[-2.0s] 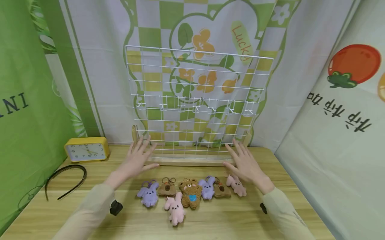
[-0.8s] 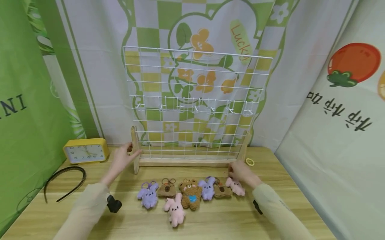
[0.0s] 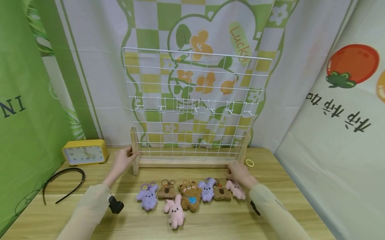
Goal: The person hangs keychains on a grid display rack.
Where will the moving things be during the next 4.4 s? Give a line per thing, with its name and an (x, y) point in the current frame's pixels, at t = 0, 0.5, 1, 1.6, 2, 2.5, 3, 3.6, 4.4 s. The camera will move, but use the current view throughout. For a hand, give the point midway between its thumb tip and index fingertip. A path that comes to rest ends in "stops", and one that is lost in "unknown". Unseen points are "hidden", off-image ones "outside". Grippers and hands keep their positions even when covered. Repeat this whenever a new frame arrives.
pink bunny plush keychain: (236, 190) (236, 190) (234, 184) (242, 152) (248, 136) (245, 135) stops
right hand: (231, 174) (233, 168) (238, 162) (255, 130) (262, 114) (257, 114) (256, 132) (224, 176) (224, 180)

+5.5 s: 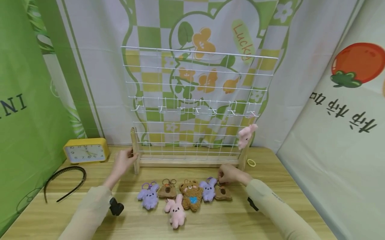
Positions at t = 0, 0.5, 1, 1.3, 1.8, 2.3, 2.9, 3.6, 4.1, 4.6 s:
brown capybara plush keychain: (223, 193) (223, 193) (227, 176) (227, 165) (231, 136) (230, 130) stops
right hand: (224, 180) (225, 174) (231, 164) (234, 148) (239, 117) (237, 111) (242, 115) (216, 172) (216, 176) (218, 176)

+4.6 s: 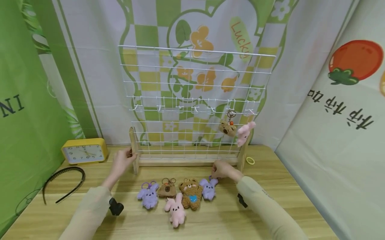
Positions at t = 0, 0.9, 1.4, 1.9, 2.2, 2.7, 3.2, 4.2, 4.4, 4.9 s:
purple bunny plush keychain: (209, 189) (211, 179) (214, 155) (211, 135) (212, 128) stops
right hand: (217, 175) (219, 161) (224, 134) (221, 112) (219, 110) (218, 110) (222, 121) (192, 174) stops

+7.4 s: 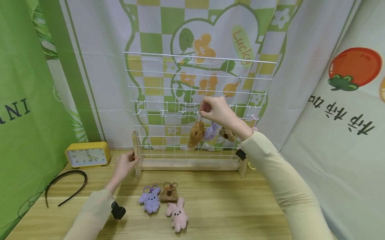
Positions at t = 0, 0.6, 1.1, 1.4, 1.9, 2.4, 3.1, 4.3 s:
right hand: (204, 113) (204, 113) (196, 149) (183, 178) (179, 180) (179, 182) (180, 180) (171, 180)

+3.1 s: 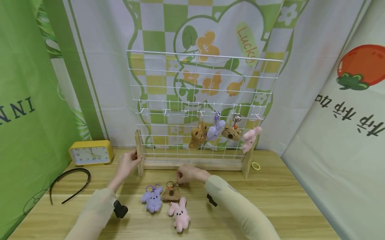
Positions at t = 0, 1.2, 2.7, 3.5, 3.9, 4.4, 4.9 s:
brown capybara plush keychain: (171, 194) (171, 194) (172, 194) (170, 179) (176, 156) (182, 132) (184, 131)
right hand: (183, 180) (174, 180) (175, 181) (174, 165) (181, 138) (189, 112) (188, 110)

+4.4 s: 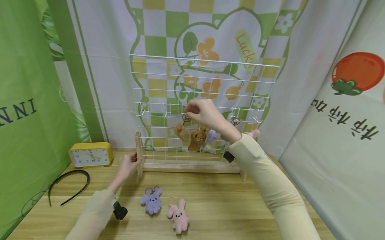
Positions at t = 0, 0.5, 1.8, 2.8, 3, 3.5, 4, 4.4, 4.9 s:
right hand: (189, 114) (188, 112) (185, 146) (160, 184) stops

